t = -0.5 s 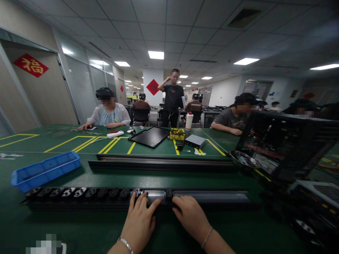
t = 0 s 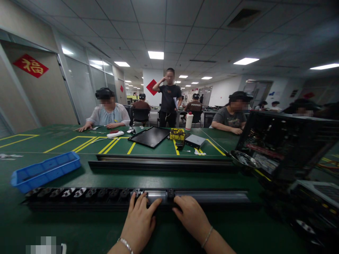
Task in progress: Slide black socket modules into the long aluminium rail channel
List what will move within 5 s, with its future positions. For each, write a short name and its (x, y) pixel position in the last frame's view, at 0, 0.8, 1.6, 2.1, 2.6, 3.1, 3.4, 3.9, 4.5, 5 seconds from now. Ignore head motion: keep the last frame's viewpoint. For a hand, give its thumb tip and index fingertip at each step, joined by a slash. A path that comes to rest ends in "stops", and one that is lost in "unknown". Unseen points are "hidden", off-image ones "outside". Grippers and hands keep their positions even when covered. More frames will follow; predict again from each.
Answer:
left hand: (148, 215)/(160, 199) (148, 215)/(160, 199) (153, 221)/(166, 200) stops

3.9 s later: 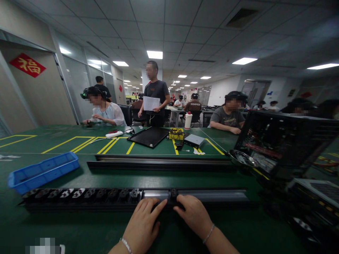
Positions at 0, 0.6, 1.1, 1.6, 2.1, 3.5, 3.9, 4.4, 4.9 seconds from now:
right hand: (177, 207)/(178, 206) (178, 206)/(178, 206) (178, 206)/(179, 206) (178, 206)/(179, 206) (181, 207)/(179, 205) stops

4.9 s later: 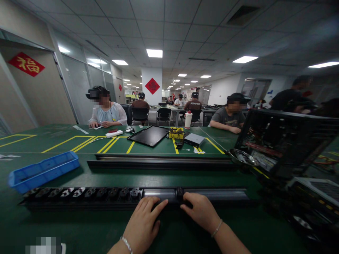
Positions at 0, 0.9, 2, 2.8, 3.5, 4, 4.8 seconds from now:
right hand: (184, 205)/(184, 204) (188, 205)/(184, 202) (188, 205)/(188, 205) (190, 204)/(189, 203) (190, 200)/(190, 205) (190, 199)/(187, 201) (192, 204)/(188, 200)

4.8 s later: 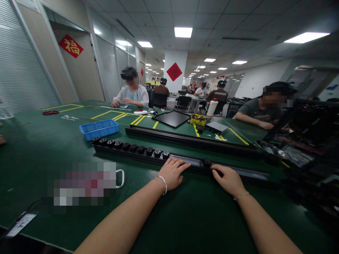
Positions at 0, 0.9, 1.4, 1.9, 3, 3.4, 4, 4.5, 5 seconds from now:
black socket module: (207, 164) (208, 163) (208, 163) (209, 163) (211, 163) (211, 163) (214, 163) stops
right hand: (214, 171)/(209, 169) (213, 169)/(211, 171) (215, 169)/(212, 170) (217, 172)/(211, 169) (218, 170)/(214, 172) (218, 170)/(215, 172) (220, 172)/(215, 169) (220, 171)/(216, 171) (222, 171)/(217, 171)

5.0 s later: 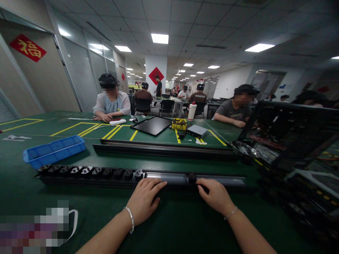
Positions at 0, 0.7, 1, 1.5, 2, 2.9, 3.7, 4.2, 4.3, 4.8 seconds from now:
black socket module: (192, 177) (193, 177) (194, 177) (195, 177) (196, 177) (197, 177) (199, 178) stops
right hand: (199, 186)/(195, 185) (200, 185)/(198, 187) (200, 184)/(198, 187) (201, 184)/(200, 188) (203, 185)/(200, 187) (206, 185)/(200, 184) (205, 184)/(204, 187) (207, 185)/(204, 187) stops

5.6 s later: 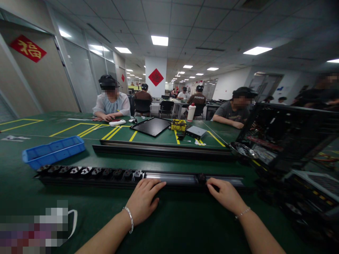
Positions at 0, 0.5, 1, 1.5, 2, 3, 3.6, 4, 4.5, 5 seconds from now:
black socket module: (202, 178) (202, 178) (204, 178) (204, 179) (206, 178) (207, 179) stops
right hand: (208, 185)/(207, 189) (209, 184)/(206, 188) (210, 183)/(209, 189) (213, 186)/(207, 185) (213, 184)/(209, 186) (213, 184)/(210, 187) (214, 183)/(211, 186) (215, 182)/(212, 186) (217, 185)/(212, 185) (218, 184)/(213, 186)

